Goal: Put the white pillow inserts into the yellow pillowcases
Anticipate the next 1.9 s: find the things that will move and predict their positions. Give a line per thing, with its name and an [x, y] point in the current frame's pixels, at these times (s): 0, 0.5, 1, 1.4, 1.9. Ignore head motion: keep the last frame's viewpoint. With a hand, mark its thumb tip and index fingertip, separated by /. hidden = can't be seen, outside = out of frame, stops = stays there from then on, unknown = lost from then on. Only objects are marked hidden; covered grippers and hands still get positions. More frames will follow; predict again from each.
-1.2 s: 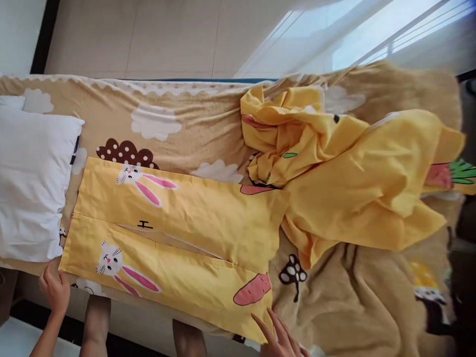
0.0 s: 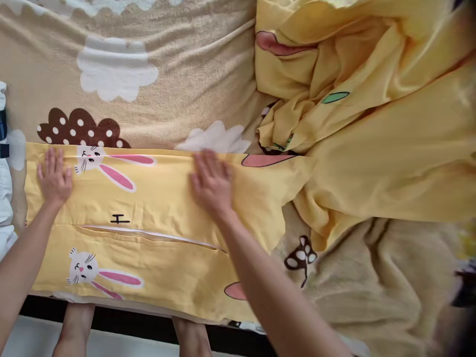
yellow rabbit-print pillowcase: [152, 226] [152, 228] [138, 225] [137, 231] [143, 217]
left hand: [72, 168]/[62, 149] [129, 181]/[132, 162] [123, 200]/[123, 181] [46, 217]/[27, 200] [133, 225]/[143, 209]
right hand: [190, 176]/[193, 156] [139, 190]/[134, 173] [161, 207]/[163, 189] [271, 238]/[279, 219] [130, 245]/[127, 233]

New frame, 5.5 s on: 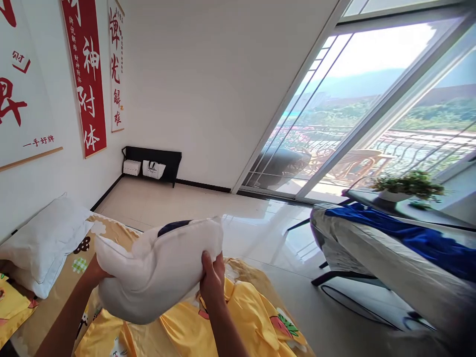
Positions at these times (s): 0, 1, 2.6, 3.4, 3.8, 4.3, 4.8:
yellow rabbit-print pillowcase: [141, 335] [141, 335] hidden [145, 316] [139, 324] [141, 312] [133, 325]
white pillow insert: [160, 268] [159, 308] [187, 337] [187, 335] [189, 339] [192, 343] outside
left hand: [121, 269]/[115, 248] [134, 270]/[138, 273] unknown
right hand: [198, 247]/[196, 238] [138, 341]/[155, 279] [160, 355]/[146, 329] [152, 327]/[146, 322] [145, 340]/[142, 328] outside/[139, 346] [143, 353]/[135, 348]

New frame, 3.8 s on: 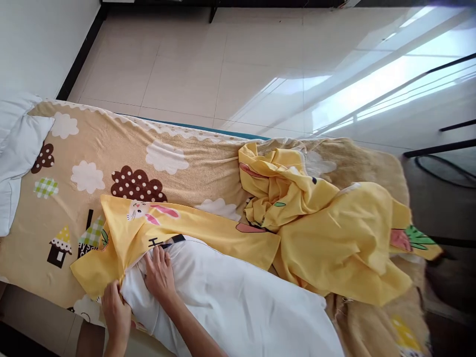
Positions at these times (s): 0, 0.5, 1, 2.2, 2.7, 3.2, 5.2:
yellow rabbit-print pillowcase: [141, 238] [142, 233] [133, 243] [148, 246] [140, 240] [146, 234] [142, 240]
white pillow insert: [234, 302] [242, 310] [246, 321] hidden [234, 307] hidden hidden
left hand: [117, 290]/[121, 283] [120, 268]/[126, 262] [128, 304]/[137, 294] [181, 257]/[184, 257] [162, 248]/[165, 251] [161, 255]/[165, 250] outside
right hand: [148, 264]/[145, 252] [148, 305]/[140, 279] [147, 280]/[136, 275] unknown

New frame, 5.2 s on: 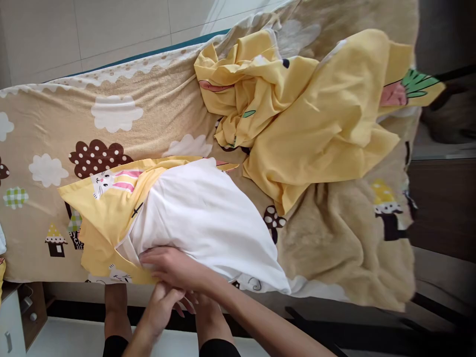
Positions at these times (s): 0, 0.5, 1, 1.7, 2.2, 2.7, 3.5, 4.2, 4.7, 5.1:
yellow rabbit-print pillowcase: [115, 213] [114, 207] [121, 265] [139, 202] [139, 202] [139, 202] [135, 205] [135, 206] [140, 206] [140, 209]
white pillow insert: hidden [177, 225] [137, 236] [169, 249] [134, 283] [147, 277] [136, 282] [152, 277] [157, 267] [154, 251]
left hand: [184, 289]/[189, 297] [95, 207]/[98, 213] [88, 293]/[84, 290] [147, 238]/[143, 229] [123, 275]/[119, 271] [147, 301]/[119, 249] [124, 302]/[127, 288] [164, 268]/[167, 258] [171, 250]/[165, 248] [175, 221]/[176, 212]

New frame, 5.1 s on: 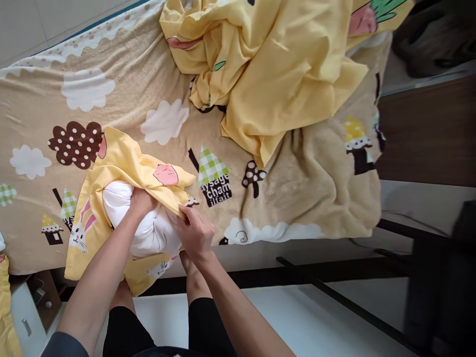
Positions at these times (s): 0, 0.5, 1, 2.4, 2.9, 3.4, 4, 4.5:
yellow rabbit-print pillowcase: [123, 183] [121, 181] [119, 210] [112, 156] [101, 160] [104, 167] [107, 173] [111, 168]
white pillow insert: [145, 223] [144, 219] [145, 209] [136, 182] [130, 181] [124, 194] [121, 203] [118, 200]
left hand: [160, 191]/[161, 184] [153, 193]/[155, 190] [123, 179]/[120, 181] [40, 227]/[36, 224] [38, 203]/[40, 205] unknown
right hand: [182, 209]/[175, 209] [141, 233]/[141, 217] [135, 202]/[139, 183] [171, 201]/[172, 195] [180, 157]/[182, 163] [198, 187]/[199, 188] [152, 233]/[145, 232] [169, 214]/[176, 223]

